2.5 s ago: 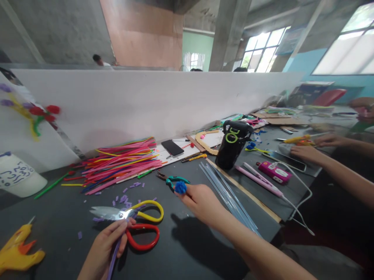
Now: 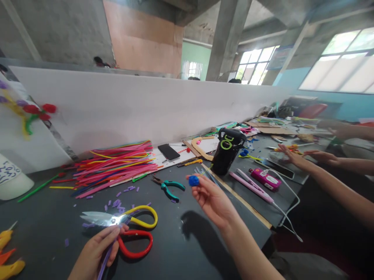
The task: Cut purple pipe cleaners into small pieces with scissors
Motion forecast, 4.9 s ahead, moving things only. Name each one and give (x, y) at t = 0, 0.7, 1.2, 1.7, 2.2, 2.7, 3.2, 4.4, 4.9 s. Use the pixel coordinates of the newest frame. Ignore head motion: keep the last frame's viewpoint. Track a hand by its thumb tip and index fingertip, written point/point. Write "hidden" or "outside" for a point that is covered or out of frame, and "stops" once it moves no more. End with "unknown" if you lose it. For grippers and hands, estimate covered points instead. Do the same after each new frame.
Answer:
scissors with red and yellow handles: (124, 221) (124, 221) (124, 221) (124, 221) (118, 221) (100, 163) (55, 142) hidden (101, 184)
bunch of purple pipe cleaners: (108, 254) (108, 253) (108, 254) (104, 261) (96, 271) (96, 271) (95, 267) (96, 268) (97, 265)
small blue pipe cleaner flower: (193, 180) (246, 162) hidden hidden hidden hidden hidden hidden hidden
left hand: (123, 228)/(128, 227) (122, 228)/(127, 227) (122, 227)/(128, 226) (121, 227)/(129, 227) (117, 228)/(123, 228) (110, 226)/(113, 225) (111, 224)/(116, 226) stops
right hand: (200, 178)/(198, 175) (255, 159)/(251, 159) unknown

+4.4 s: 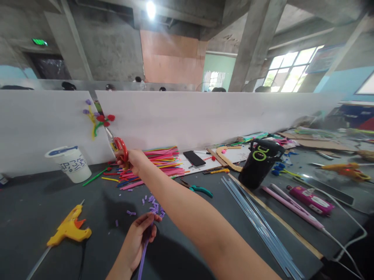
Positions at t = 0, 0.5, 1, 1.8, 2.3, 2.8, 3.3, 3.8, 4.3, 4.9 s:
scissors with red and yellow handles: hidden (145, 179) (166, 207) (166, 213) (168, 211) (169, 208) (187, 223) (185, 233) stops
bunch of purple pipe cleaners: (145, 247) (146, 244) (148, 249) (148, 250) (148, 252) (146, 253) (140, 246) (135, 256) (136, 256) (137, 252)
left hand: (155, 215)/(158, 217) (156, 214)/(158, 216) (164, 217)/(165, 224) (167, 223)/(166, 235) (167, 222)/(166, 232) (166, 222)/(166, 233) (153, 211)/(156, 216) (154, 212)/(156, 224) stops

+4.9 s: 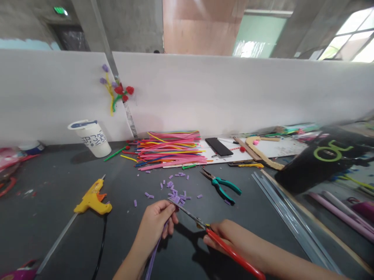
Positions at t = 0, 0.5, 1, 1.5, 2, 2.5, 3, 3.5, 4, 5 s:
scissors with red and yellow handles: (207, 229) (206, 207) (193, 208) (193, 209) (196, 198) (213, 224) (209, 228) (209, 227) (208, 227) (206, 214)
bunch of purple pipe cleaners: (157, 243) (161, 241) (162, 251) (161, 254) (162, 252) (157, 247) (157, 246) (157, 245) (157, 246) (158, 242)
left hand: (177, 204)/(176, 217) (179, 206)/(180, 213) (188, 217)/(189, 228) (191, 222)/(190, 234) (189, 217)/(188, 225) (173, 201)/(175, 206) (175, 202)/(176, 212) stops
right hand: (203, 240)/(222, 251) (199, 215)/(209, 229) (184, 223)/(190, 220) (191, 224)/(193, 223) (194, 214)/(196, 214) (209, 235)/(221, 239) (204, 238)/(221, 251) (205, 237)/(221, 250) (204, 237)/(219, 250) (200, 219)/(218, 240)

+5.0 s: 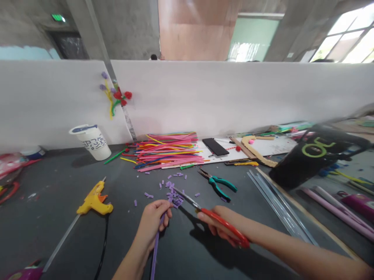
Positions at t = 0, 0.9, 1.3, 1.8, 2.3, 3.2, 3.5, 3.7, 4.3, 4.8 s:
scissors with red and yellow handles: (203, 210) (191, 195) (198, 199) (203, 222) (203, 222) (201, 220) (194, 198) (188, 201) (185, 201) (191, 194)
bunch of purple pipe cleaners: (157, 238) (164, 244) (158, 239) (156, 241) (156, 241) (156, 241) (165, 246) (163, 248) (161, 248) (165, 244)
left hand: (172, 202)/(174, 207) (186, 211)/(185, 221) (173, 200)/(175, 205) (171, 200)/(173, 206) (171, 200)/(172, 207) (173, 203)/(174, 209) (187, 213)/(187, 222) (187, 213)/(187, 221) (184, 211)/(184, 216) (184, 211)/(184, 220)
right hand: (197, 215)/(213, 234) (188, 208)/(190, 208) (192, 208)/(204, 213) (196, 230)/(211, 239) (198, 230)/(213, 242) (194, 225)/(214, 239) (189, 212)/(194, 214) (183, 210)/(185, 211) (185, 212)/(186, 212) (187, 205)/(191, 206)

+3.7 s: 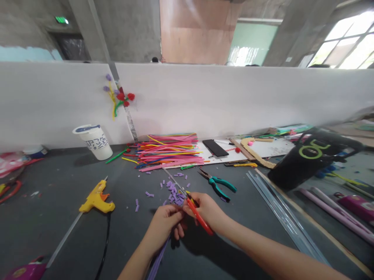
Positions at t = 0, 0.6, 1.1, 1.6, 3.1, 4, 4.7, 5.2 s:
scissors with red and yellow handles: (188, 200) (185, 199) (191, 193) (203, 215) (196, 200) (190, 194) (203, 219) (203, 219)
bunch of purple pipe cleaners: (165, 244) (163, 245) (166, 240) (160, 237) (167, 239) (168, 242) (162, 236) (161, 237)
left hand: (187, 210)/(188, 219) (185, 209)/(185, 214) (185, 209)/(185, 218) (173, 198)/(173, 203) (182, 205)/(183, 212) (187, 208)/(186, 218) (173, 198)/(175, 203) (173, 198)/(175, 205)
right hand: (184, 208)/(186, 210) (186, 210)/(187, 210) (188, 203)/(192, 204) (198, 222)/(212, 233) (191, 211)/(201, 217) (188, 206)/(192, 206) (198, 227)/(211, 235) (198, 227)/(212, 238)

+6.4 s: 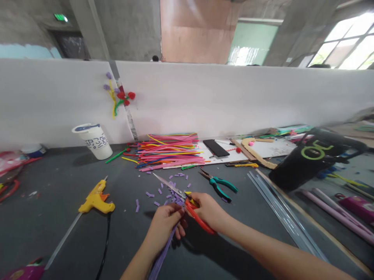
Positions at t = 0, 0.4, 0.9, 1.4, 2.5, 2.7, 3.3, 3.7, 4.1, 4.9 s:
scissors with red and yellow handles: (186, 201) (190, 200) (191, 197) (191, 196) (189, 194) (189, 195) (206, 222) (205, 222) (205, 221) (198, 203)
bunch of purple pipe cleaners: (168, 242) (170, 242) (170, 240) (169, 237) (167, 237) (166, 237) (162, 239) (161, 239) (161, 239) (167, 239)
left hand: (187, 209)/(187, 216) (190, 212)/(189, 220) (190, 212)/(188, 224) (185, 206)/(184, 214) (185, 206)/(185, 217) (184, 206)/(184, 215) (177, 200)/(178, 207) (176, 200)/(176, 209) (176, 200)/(177, 209) (184, 206)/(185, 213)
right hand: (187, 211)/(189, 211) (194, 213)/(194, 212) (197, 211)/(196, 209) (187, 207)/(191, 205) (187, 204)/(189, 203) (184, 204)/(188, 204) (202, 229)/(215, 238) (200, 230)/(217, 241) (200, 231)/(220, 241) (195, 216)/(204, 219)

